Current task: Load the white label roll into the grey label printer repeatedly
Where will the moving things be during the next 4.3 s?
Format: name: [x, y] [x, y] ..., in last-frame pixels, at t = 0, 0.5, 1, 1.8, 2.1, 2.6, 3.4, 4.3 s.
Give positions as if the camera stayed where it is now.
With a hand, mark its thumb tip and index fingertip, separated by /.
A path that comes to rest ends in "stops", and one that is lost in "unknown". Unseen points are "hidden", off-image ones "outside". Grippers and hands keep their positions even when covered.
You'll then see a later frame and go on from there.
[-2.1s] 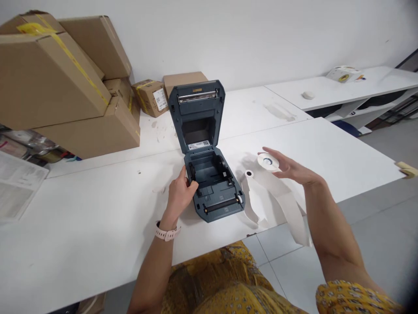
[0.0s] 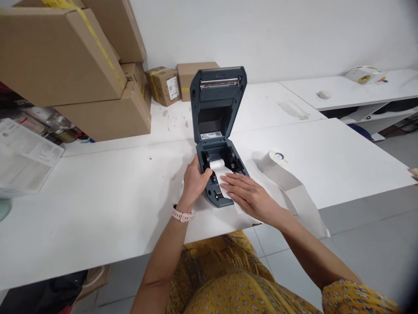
grey label printer with hinged lid: [217, 147] [218, 146] [218, 145] [221, 147] [230, 164] [227, 168] [226, 169] [229, 162]
left hand: [207, 168]/[206, 155] [211, 167]/[207, 153] [213, 166]/[206, 151] [236, 206]/[242, 200] [237, 205]/[242, 206] [238, 211]/[244, 210] [242, 211]/[245, 215] [197, 169]/[192, 156]
right hand: [231, 195]/[219, 188] [232, 195]/[220, 188] [232, 196]/[221, 190] [242, 38]/[218, 65] [260, 153]/[236, 141] [252, 191]/[232, 177] [249, 185]/[230, 178] [272, 161]/[267, 129]

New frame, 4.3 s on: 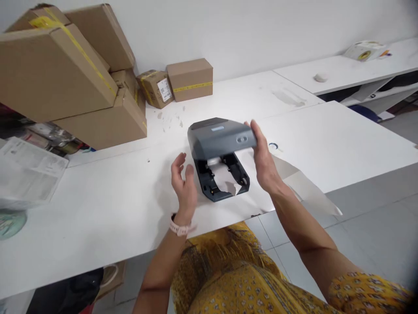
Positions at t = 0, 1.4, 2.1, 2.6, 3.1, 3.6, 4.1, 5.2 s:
large white label roll: [274, 149] [274, 149] [274, 149] [274, 149] [267, 137] [212, 156] [211, 160] [213, 156]
small white label roll: [214, 161] [213, 159] [249, 152] [248, 157] stops
grey label printer with hinged lid: [218, 157] [210, 144] [210, 145] [211, 143] stops
left hand: [190, 166]/[185, 155] [201, 164]/[185, 144] [201, 163]/[189, 145] stops
right hand: [257, 152]/[251, 121] [222, 162]/[206, 156] [250, 158]/[243, 152] [286, 148]/[274, 135] [263, 150]/[256, 140] [222, 166]/[209, 153] [213, 170]/[207, 154] [218, 201]/[208, 182]

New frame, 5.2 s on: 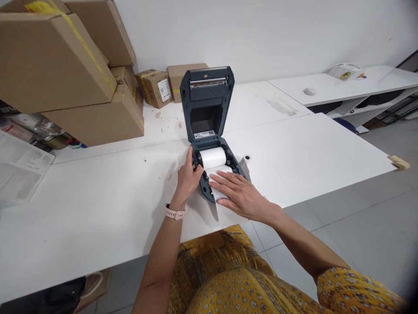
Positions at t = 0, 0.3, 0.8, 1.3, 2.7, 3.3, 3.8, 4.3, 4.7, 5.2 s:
grey label printer with hinged lid: [211, 143] [211, 142] [211, 142] [212, 144] [221, 169] [223, 168] [221, 165] [220, 166] [220, 165] [222, 164]
left hand: [199, 165]/[192, 146] [199, 165]/[192, 147] [202, 163]/[192, 150] [235, 212]/[233, 190] [215, 178]/[196, 164] [239, 214]/[232, 215] [224, 212]/[223, 226] [206, 198]/[195, 180] [209, 200]/[194, 180] [208, 196]/[196, 174]
right hand: [218, 203]/[208, 183] [218, 203]/[209, 183] [218, 208]/[209, 186] [228, 51]/[213, 56] [244, 189]/[227, 177] [244, 187]/[227, 177] [236, 177]/[227, 177] [222, 173]/[194, 147] [226, 167]/[214, 133] [255, 167]/[240, 149]

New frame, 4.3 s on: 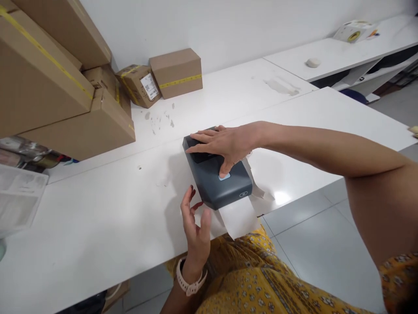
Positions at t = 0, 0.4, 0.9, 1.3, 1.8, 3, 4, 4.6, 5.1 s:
large white label roll: [210, 159] [210, 159] [210, 159] [210, 159] [210, 159] [280, 122] [250, 140] stops
small white label roll: [247, 156] [247, 156] [247, 156] [247, 156] [247, 156] [247, 156] [247, 156] [221, 159] [211, 169]
grey label printer with hinged lid: [217, 169] [216, 170] [218, 169] [209, 151] [205, 144] stops
left hand: [206, 207]/[192, 188] [209, 208]/[192, 187] [206, 206]/[191, 182] [184, 156]/[176, 144] [199, 169]/[186, 154] [196, 173]/[187, 155] [196, 172]/[190, 154] [196, 172]/[187, 154] [199, 172]/[190, 153]
right hand: [221, 176]/[186, 152] [224, 172]/[205, 134] [256, 169]/[237, 149] [230, 40]/[202, 51] [198, 18]/[195, 30] [284, 131]/[273, 93] [255, 164]/[253, 150] [223, 167]/[210, 151] [211, 172]/[201, 168]

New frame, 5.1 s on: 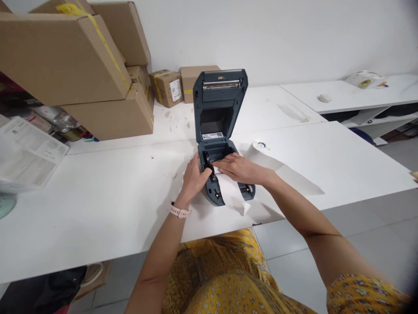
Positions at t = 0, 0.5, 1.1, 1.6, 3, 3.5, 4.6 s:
grey label printer with hinged lid: [219, 146] [220, 144] [219, 143] [220, 143] [228, 147] [229, 168] [227, 163]
left hand: [209, 169]/[203, 150] [210, 168]/[204, 149] [211, 166]/[204, 149] [214, 163]/[203, 148] [245, 229]/[246, 212] [248, 235]/[251, 233] [201, 195]/[214, 204]
right hand: [220, 171]/[210, 165] [227, 185]/[218, 181] [227, 197]/[219, 177] [228, 196]/[223, 181] [244, 61]/[224, 84] [250, 183]/[235, 176] [228, 191]/[226, 178]

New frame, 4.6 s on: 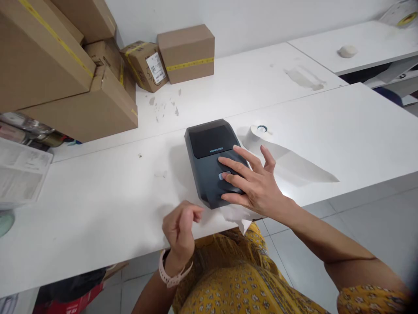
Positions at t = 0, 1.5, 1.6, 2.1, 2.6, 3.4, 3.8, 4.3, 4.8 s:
large white label roll: [259, 137] [259, 137] [259, 137] [259, 137] [259, 137] [256, 129] [212, 154] stops
small white label roll: hidden [214, 162] [214, 163] [273, 163] [247, 155] stops
grey label printer with hinged lid: [217, 163] [209, 139] stops
left hand: [188, 207]/[204, 213] [201, 162]/[187, 144] [199, 163]/[182, 141] [197, 163]/[185, 142] stops
right hand: [220, 197]/[217, 181] [209, 164]/[211, 168] [209, 163]/[209, 166] [280, 167]/[270, 153] [258, 156]/[253, 143] [245, 136]/[231, 126] [213, 169]/[206, 151] [215, 193]/[203, 167] [215, 217]/[206, 183]

